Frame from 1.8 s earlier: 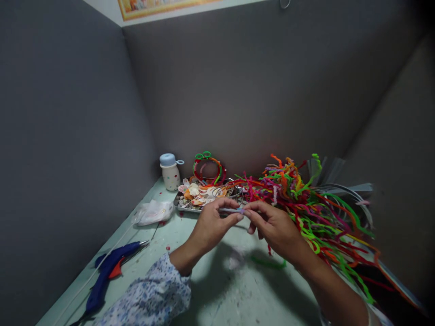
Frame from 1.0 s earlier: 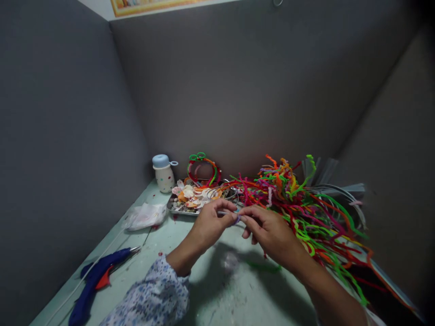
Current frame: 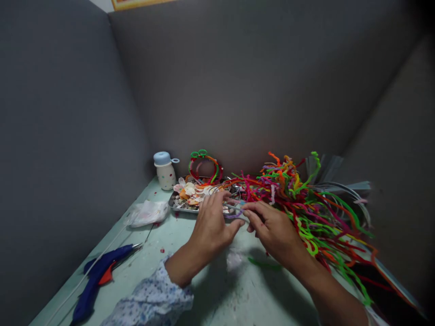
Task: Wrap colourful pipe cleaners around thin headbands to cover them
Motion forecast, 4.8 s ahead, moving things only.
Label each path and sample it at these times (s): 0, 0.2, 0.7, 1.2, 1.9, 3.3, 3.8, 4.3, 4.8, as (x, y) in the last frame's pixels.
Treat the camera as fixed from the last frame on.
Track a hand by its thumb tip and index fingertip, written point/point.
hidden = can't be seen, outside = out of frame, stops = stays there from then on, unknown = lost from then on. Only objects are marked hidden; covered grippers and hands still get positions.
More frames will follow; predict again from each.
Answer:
purple pipe cleaner: (232, 216) (235, 215) (195, 219) (187, 219) (193, 199) (201, 188) (201, 187) (200, 188) (206, 183)
left hand: (241, 220)/(233, 196) (238, 215)/(231, 202) (237, 216)/(237, 208) (240, 216)/(242, 213) (240, 218)/(238, 216) (241, 219)/(238, 219) (235, 219)/(239, 218) (236, 219)/(237, 221) (237, 216)/(238, 222)
right hand: (247, 210)/(240, 212) (247, 210)/(240, 211) (249, 209)/(242, 210) (248, 213)/(239, 214) (244, 220)/(235, 219) (247, 220)/(244, 220) stops

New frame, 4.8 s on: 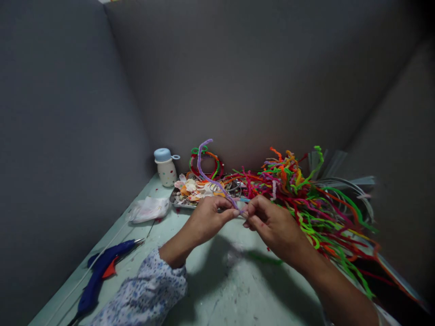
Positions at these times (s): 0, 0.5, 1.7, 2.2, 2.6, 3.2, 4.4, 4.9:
partly wrapped pastel headband: (239, 199) (239, 201) (238, 202) (239, 203) (238, 203) (236, 194) (235, 182) (235, 180)
purple pipe cleaner: (207, 178) (213, 178) (206, 188) (221, 186) (205, 186) (211, 183) stops
left hand: (238, 211)/(239, 217) (237, 208)/(236, 218) (237, 205)/(235, 216) (234, 206)/(233, 201) (235, 207)/(234, 203) (241, 208)/(243, 201) (240, 210)/(244, 209) (239, 207)/(241, 207)
right hand: (250, 215)/(248, 216) (248, 215)/(247, 217) (243, 214)/(240, 211) (245, 213)/(238, 209) (244, 210)/(238, 205) (245, 208)/(242, 206) stops

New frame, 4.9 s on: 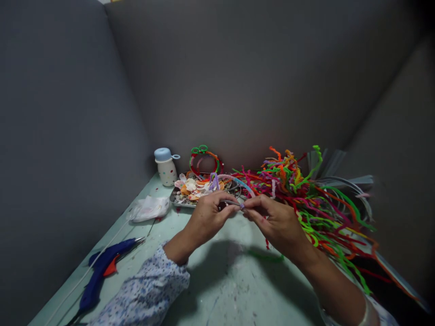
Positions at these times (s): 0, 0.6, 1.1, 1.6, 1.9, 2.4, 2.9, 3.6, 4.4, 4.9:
partly wrapped pastel headband: (235, 179) (236, 179) (239, 171) (233, 187) (234, 191) (236, 179) (237, 176) (234, 195) (233, 194) (233, 188)
purple pipe cleaner: (213, 184) (216, 182) (200, 180) (235, 205) (237, 207) (238, 206) (234, 205) (198, 233) (197, 224) (211, 172)
left hand: (238, 206)/(240, 205) (224, 200)/(236, 189) (219, 194)/(226, 190) (241, 206)/(241, 204) (241, 206)/(241, 208) (242, 207)/(240, 208) (241, 206)/(239, 210) (234, 209)/(240, 206) (241, 211)/(236, 209) (240, 214)/(234, 213)
right hand: (247, 210)/(245, 207) (247, 209)/(241, 204) (248, 206)/(242, 202) (246, 207)/(240, 205) (245, 209)/(239, 207) (246, 209)/(240, 207) (245, 211)/(238, 209) (246, 209)/(240, 205) (243, 213)/(237, 210) (241, 215)/(236, 214)

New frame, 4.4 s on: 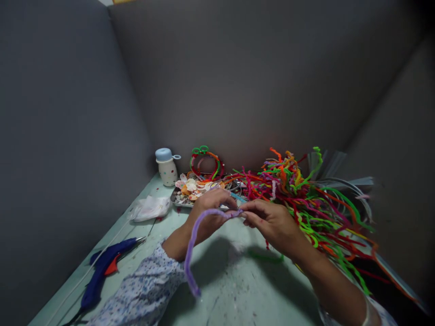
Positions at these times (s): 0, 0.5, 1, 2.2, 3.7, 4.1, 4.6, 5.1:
purple pipe cleaner: (198, 224) (211, 173) (210, 172) (194, 226) (225, 200) (223, 201) (229, 199) (231, 198)
left hand: (242, 212)/(237, 209) (240, 215)/(234, 213) (240, 213)/(237, 212) (238, 231)/(240, 232) (239, 231)/(235, 235) (238, 228)/(237, 235) (237, 228)/(238, 230) (238, 232)/(239, 230)
right hand: (244, 213)/(237, 210) (242, 215)/(237, 214) (243, 214)/(241, 213) (246, 225)/(243, 226) (244, 229)/(241, 229) (245, 228)/(242, 228) (246, 227)/(243, 226) (249, 226)/(246, 227)

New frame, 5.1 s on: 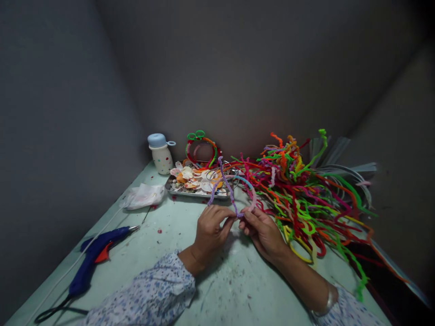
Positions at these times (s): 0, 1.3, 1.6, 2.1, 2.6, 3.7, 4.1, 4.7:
purple pipe cleaner: (227, 184) (230, 182) (230, 181) (229, 187) (229, 192) (223, 198) (221, 196) (238, 214)

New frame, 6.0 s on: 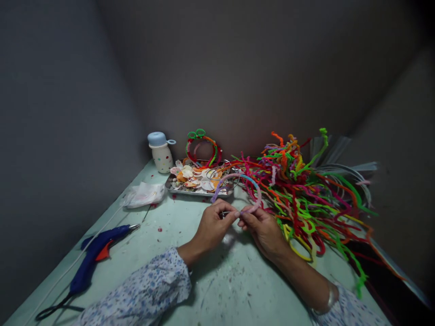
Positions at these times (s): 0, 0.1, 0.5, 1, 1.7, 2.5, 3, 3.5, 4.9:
partly wrapped pastel headband: (240, 176) (240, 176) (242, 174) (244, 168) (246, 173) (245, 180) (246, 175) (242, 176) (246, 170)
purple pipe cleaner: (239, 214) (240, 214) (242, 213) (240, 214) (227, 226) (224, 244) (225, 244) (222, 243) (225, 247)

